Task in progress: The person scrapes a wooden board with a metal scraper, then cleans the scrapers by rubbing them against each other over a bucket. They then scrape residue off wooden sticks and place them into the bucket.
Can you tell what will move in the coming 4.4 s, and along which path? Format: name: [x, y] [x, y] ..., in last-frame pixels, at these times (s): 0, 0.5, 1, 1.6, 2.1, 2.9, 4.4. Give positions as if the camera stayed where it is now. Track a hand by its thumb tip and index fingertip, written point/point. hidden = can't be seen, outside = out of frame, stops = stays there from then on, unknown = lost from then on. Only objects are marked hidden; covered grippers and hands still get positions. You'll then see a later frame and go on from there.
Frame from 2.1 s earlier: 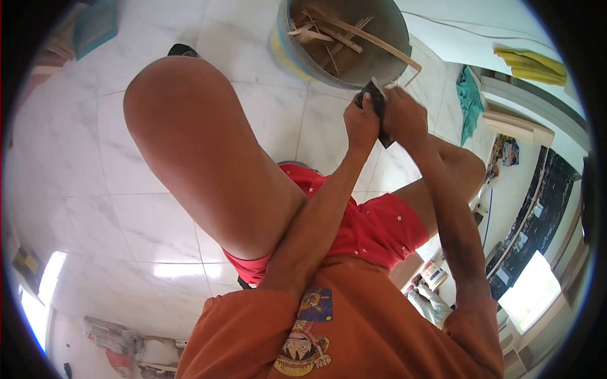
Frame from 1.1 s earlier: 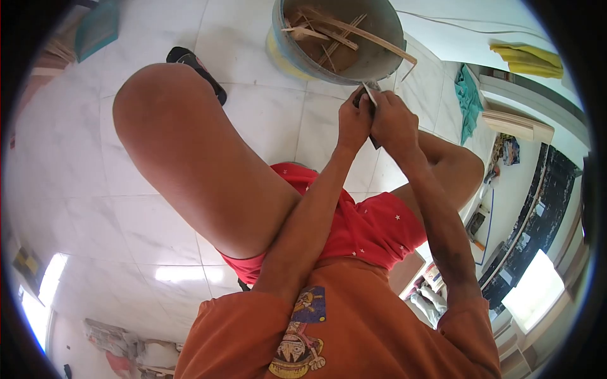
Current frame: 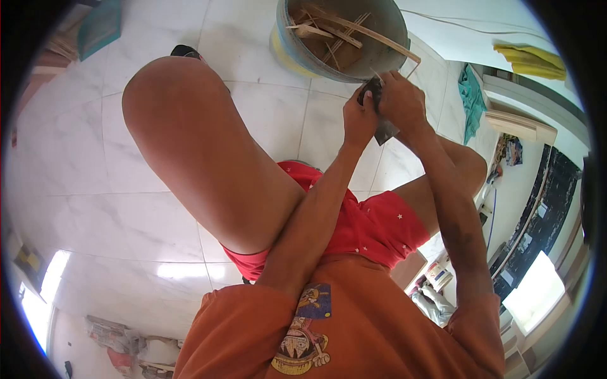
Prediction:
dark metal scraper with black grip: [378, 112] [373, 108] [372, 96] [362, 92] [363, 95] [372, 102] [369, 95]
metal scraper coated with white putty: [378, 79] [376, 89] [388, 86] [370, 83] [378, 87] [373, 68] [422, 84]
left hand: [368, 95]/[370, 89] [368, 92]/[371, 87] [356, 75]/[362, 80] [354, 83]/[355, 89] [360, 88]/[363, 89] [366, 95]/[369, 91] [362, 74]/[350, 77]
right hand: [376, 91]/[381, 78] [375, 98]/[378, 89] [391, 87]/[386, 74] [369, 92]/[368, 81] [371, 89]/[377, 88] [371, 85]/[379, 79] [424, 63]/[415, 67]

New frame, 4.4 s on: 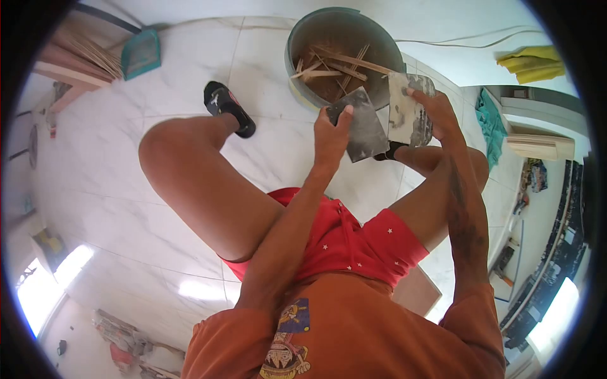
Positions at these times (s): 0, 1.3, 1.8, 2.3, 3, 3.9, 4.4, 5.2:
dark metal scraper with black grip: [360, 125] [386, 82] [368, 61] [346, 45] [332, 40] [327, 30] [338, 32] [340, 63]
metal scraper coated with white putty: [411, 109] [415, 100] [388, 129] [403, 92] [402, 72] [400, 69] [381, 85] [373, 73]
left hand: [351, 107]/[344, 111] [381, 54]/[374, 60] [361, 37]/[355, 44] [339, 17]/[328, 12] [324, 7]/[312, 8] [317, 1]/[315, 8] outside [343, 28]/[334, 24]
right hand: [408, 88]/[404, 94] [406, 84]/[393, 77] [384, 95]/[379, 116] [410, 111]/[410, 89] [404, 94]/[406, 75] [404, 90]/[405, 70] [391, 110]/[389, 82] [384, 91]/[384, 67]

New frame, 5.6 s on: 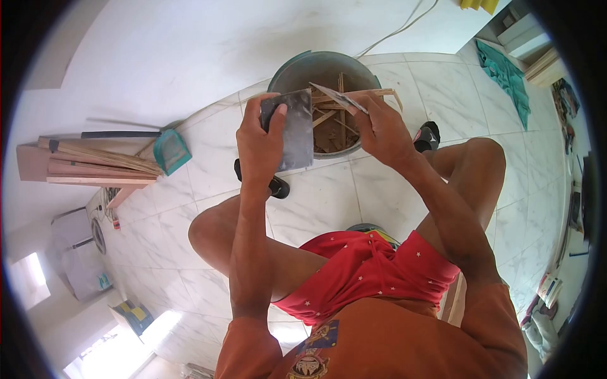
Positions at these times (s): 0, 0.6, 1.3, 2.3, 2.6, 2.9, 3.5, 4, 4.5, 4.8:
dark metal scraper with black grip: [291, 130] [305, 107] [311, 106] [276, 122] [295, 138] [307, 149] [288, 130] [277, 125] [287, 141] [284, 143]
metal scraper coated with white putty: [340, 99] [352, 96] [342, 103] [354, 107] [361, 115] [355, 122] [358, 100] [347, 105] [324, 120] [345, 102]
left hand: [282, 109]/[276, 101] [298, 113]/[299, 100] [299, 124]/[309, 110] [258, 108]/[244, 89] [274, 111]/[279, 101] [296, 114]/[301, 105] [269, 106]/[272, 100] [253, 103]/[257, 97] [264, 112]/[265, 106] [264, 116]/[266, 108]
right hand: [357, 109]/[348, 95] [364, 109]/[359, 92] [368, 115]/[350, 99] [384, 117]/[363, 105] [374, 103]/[370, 103] [361, 99]/[356, 104] [378, 108]/[372, 88] [372, 124]/[359, 107] [352, 139]/[330, 122] [363, 110]/[355, 98]

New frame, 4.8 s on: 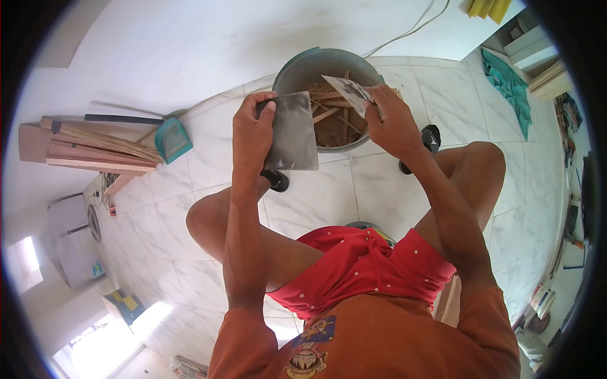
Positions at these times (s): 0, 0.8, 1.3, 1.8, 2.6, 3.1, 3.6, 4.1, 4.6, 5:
dark metal scraper with black grip: [289, 132] [299, 121] [295, 114] [300, 119] [316, 143] [334, 113] [347, 146] [361, 175] [357, 175] [355, 186]
metal scraper coated with white putty: [351, 96] [352, 105] [364, 121] [395, 65] [393, 135] [372, 172] [365, 187] [380, 188] [389, 201] [386, 212]
left hand: [272, 105]/[274, 97] [275, 96]/[276, 88] [270, 90]/[270, 82] [282, 96]/[278, 92] [294, 108]/[290, 98] [287, 105]/[278, 84] [307, 140]/[277, 119] [372, 180]/[374, 171] [306, 149]/[304, 144] [382, 167]/[372, 162]
right hand: [369, 105]/[361, 93] [363, 92]/[362, 105] [363, 109]/[369, 112] [425, 63]/[403, 58] [413, 135]/[397, 138] [388, 163]/[374, 144] [375, 167]/[381, 168] [377, 185]/[383, 178] [390, 186]/[400, 183] [383, 192]/[392, 189]

